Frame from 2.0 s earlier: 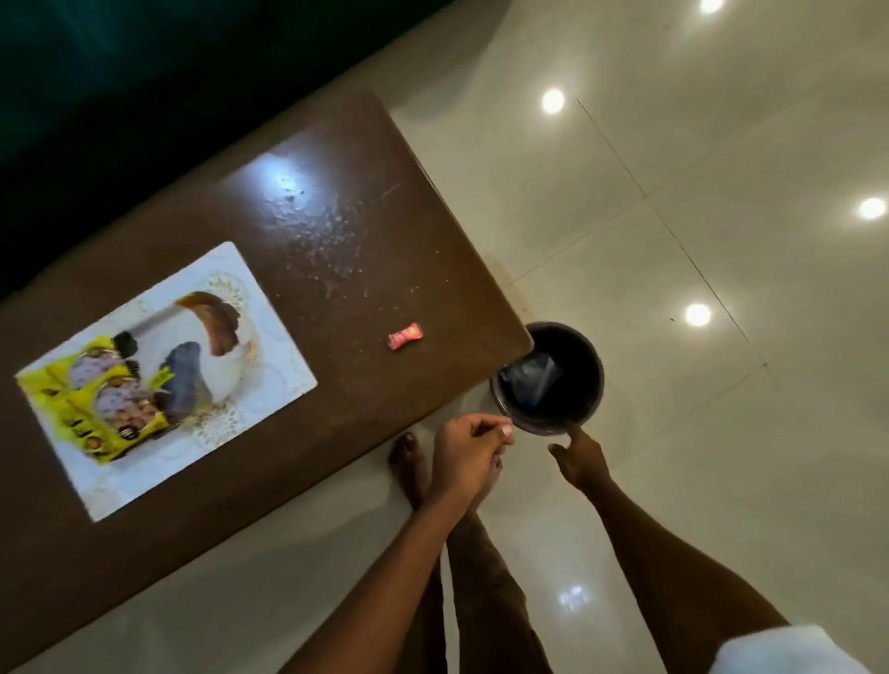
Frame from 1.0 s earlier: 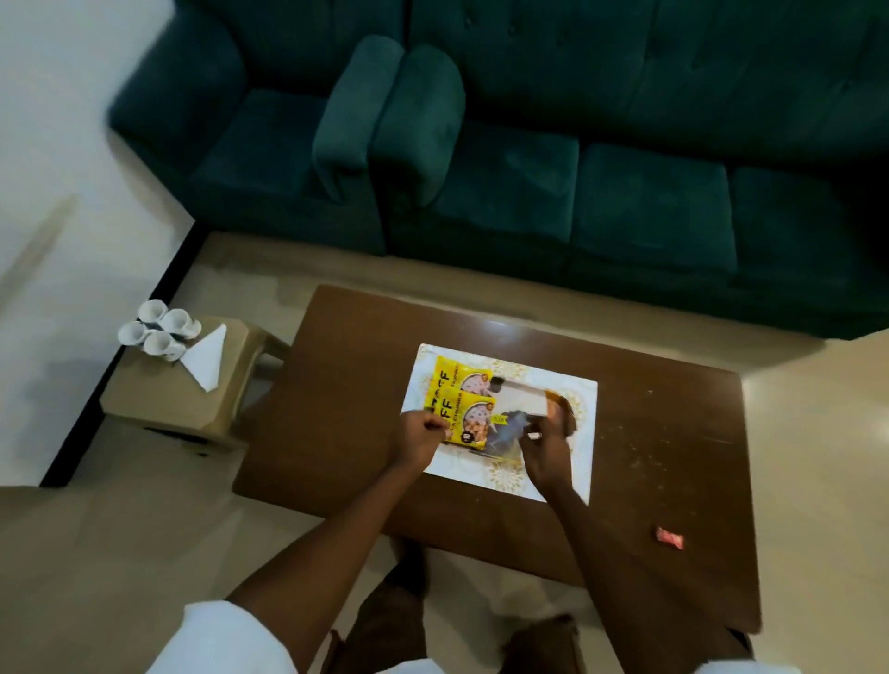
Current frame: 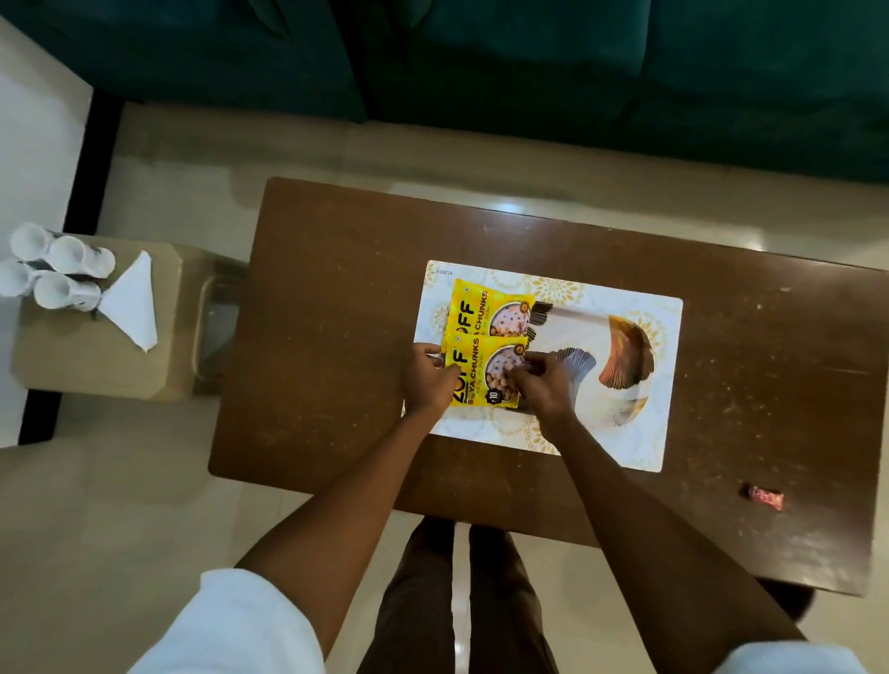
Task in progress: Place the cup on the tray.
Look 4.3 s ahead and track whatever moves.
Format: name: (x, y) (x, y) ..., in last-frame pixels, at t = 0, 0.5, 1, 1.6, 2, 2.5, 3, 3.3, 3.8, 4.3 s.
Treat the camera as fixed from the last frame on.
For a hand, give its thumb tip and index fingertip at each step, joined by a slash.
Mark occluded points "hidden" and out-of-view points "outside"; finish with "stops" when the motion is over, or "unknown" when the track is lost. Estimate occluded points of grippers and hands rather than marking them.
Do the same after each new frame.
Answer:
left hand: (455, 363)/(439, 352) (449, 325)/(445, 325) (449, 318)/(439, 328) (456, 347)/(439, 344) (447, 330)/(432, 327) (440, 330)/(435, 326) (444, 313)/(428, 305) (178, 207)/(181, 201) unknown
right hand: (515, 366)/(525, 361) (521, 331)/(521, 329) (535, 336)/(537, 337) (502, 367)/(512, 367) (533, 361)/(537, 347) (525, 355)/(520, 322) (534, 320)/(543, 301) (522, 131)/(547, 87) unknown

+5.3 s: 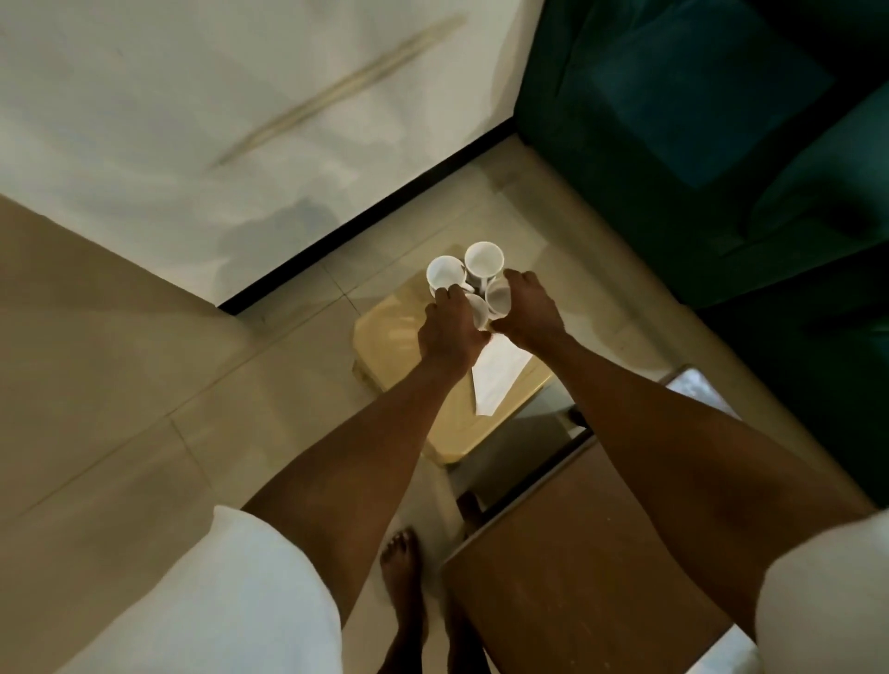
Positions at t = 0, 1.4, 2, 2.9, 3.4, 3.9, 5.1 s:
white cup: (472, 310) (742, 267) hidden outside outside outside outside
white cup: (499, 296) (806, 257) hidden outside outside outside hidden
left hand: (493, 333)/(462, 297) (772, 327)/(746, 252) unknown
right hand: (487, 328)/(505, 286) (781, 311)/(833, 243) unknown

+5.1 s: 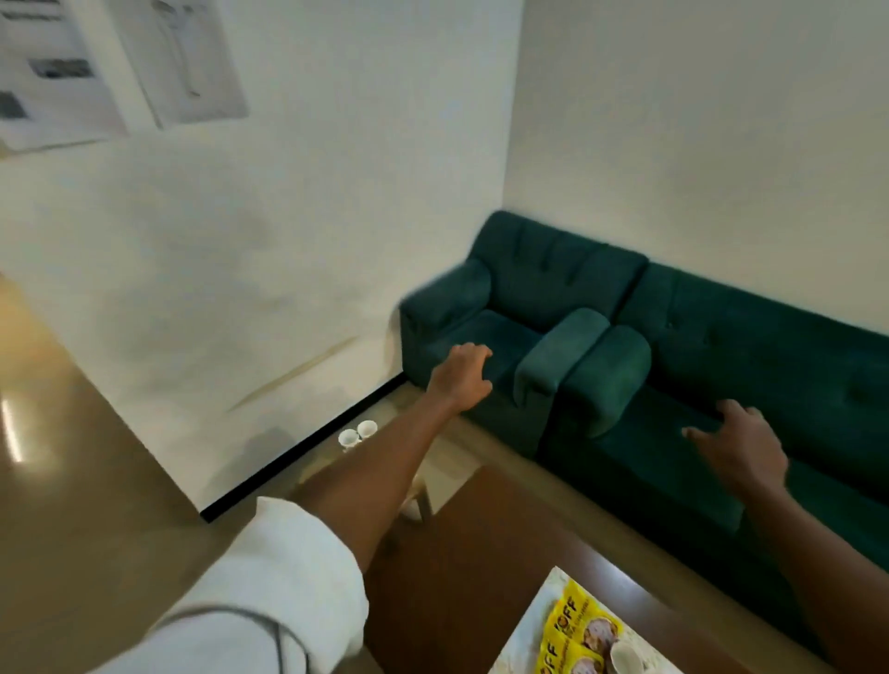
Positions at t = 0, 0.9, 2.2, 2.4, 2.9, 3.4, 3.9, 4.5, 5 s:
white cup: (349, 439) (349, 439) (354, 436) (354, 429) (388, 440) (467, 509) (671, 633) outside outside
white cup: (367, 429) (367, 429) (361, 431) (360, 425) (397, 443) (487, 504) (714, 667) outside outside
left hand: (481, 375)/(479, 344) (263, 300)/(262, 277) (356, 444)/(353, 427) (358, 439)/(356, 422) (383, 452)/(390, 440) (468, 511)/(479, 509) (649, 635)/(674, 608) outside outside
right hand: (677, 428)/(713, 418) (366, 287)/(391, 265) (361, 443)/(359, 425) (363, 440)/(360, 420) (401, 454)/(398, 439) (494, 523)/(502, 503) outside/(727, 652) outside outside

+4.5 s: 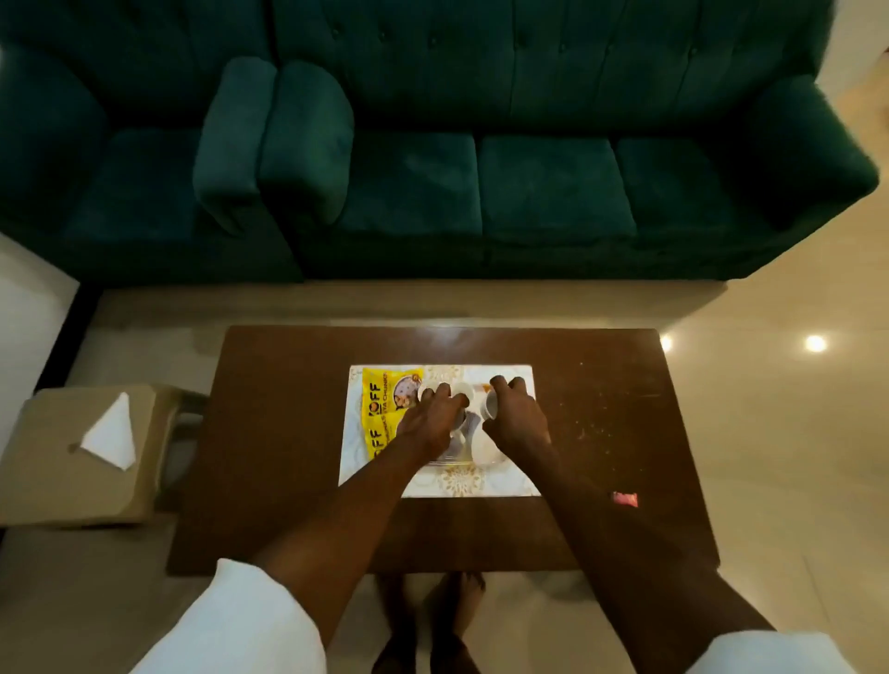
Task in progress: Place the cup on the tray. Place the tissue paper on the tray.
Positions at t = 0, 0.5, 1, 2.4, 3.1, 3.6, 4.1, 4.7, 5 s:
white cup: (458, 409) (437, 446) (436, 441) stops
white cup: (490, 404) (459, 442) stops
left hand: (445, 429)/(461, 401) (426, 451)/(449, 430) (428, 448)/(450, 420) (343, 426)/(322, 373) unknown
right hand: (486, 420)/(496, 387) (453, 457)/(466, 424) (447, 454)/(466, 419) (446, 392)/(471, 357) outside outside outside (100, 437)/(116, 409) (108, 440)/(131, 410)

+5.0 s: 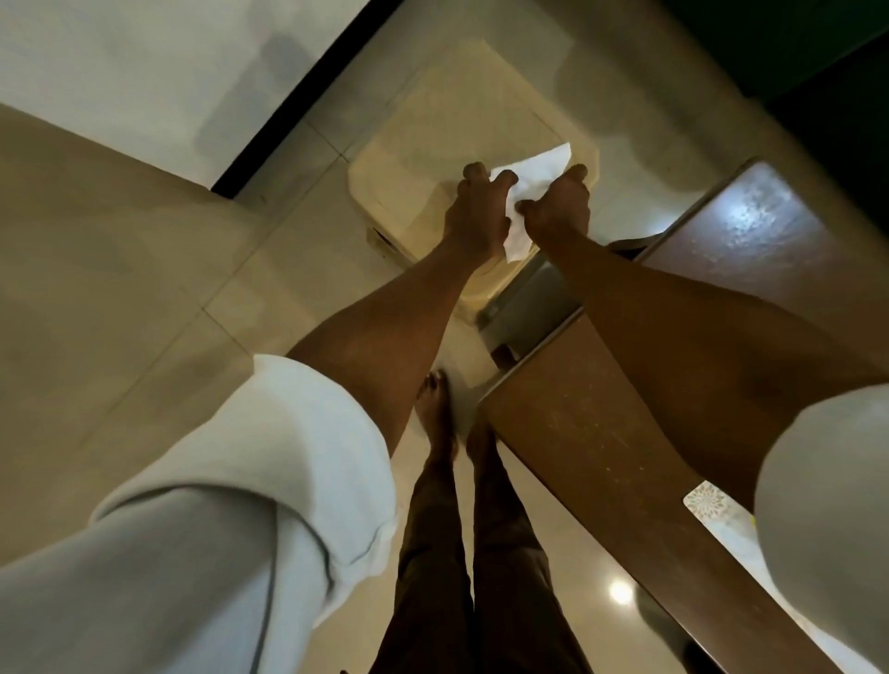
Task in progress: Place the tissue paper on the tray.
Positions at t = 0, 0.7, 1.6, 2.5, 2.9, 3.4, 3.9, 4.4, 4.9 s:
folded white tissue paper: (526, 192) (664, 137) hidden outside outside outside outside outside outside
left hand: (502, 217)/(505, 180) (696, 86)/(660, 110) unknown
right hand: (521, 202)/(565, 179) (697, 144)/(735, 115) unknown

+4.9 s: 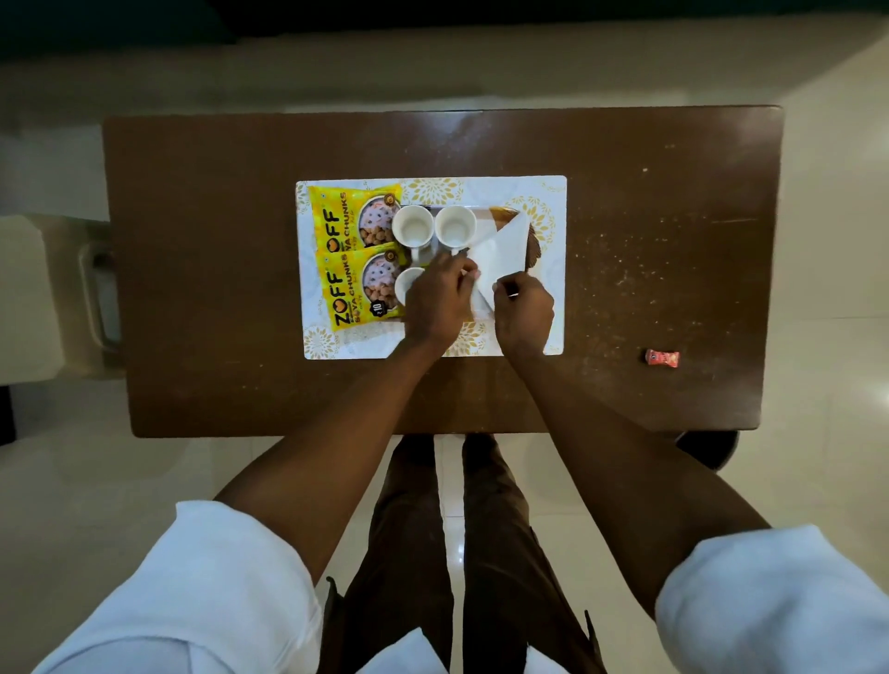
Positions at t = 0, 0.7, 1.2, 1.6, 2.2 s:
small red wrapped candy: (661, 359) (671, 359) (661, 344) (586, 295) (550, 264)
left hand: (479, 272)/(476, 271) (674, 348)/(668, 338) (649, 350)/(651, 347) (579, 302)/(579, 299) (552, 278)/(550, 276)
right hand: (507, 284)/(506, 284) (701, 378)/(702, 373) (671, 352)/(675, 345) (601, 304)/(600, 294) (565, 272)/(564, 261)

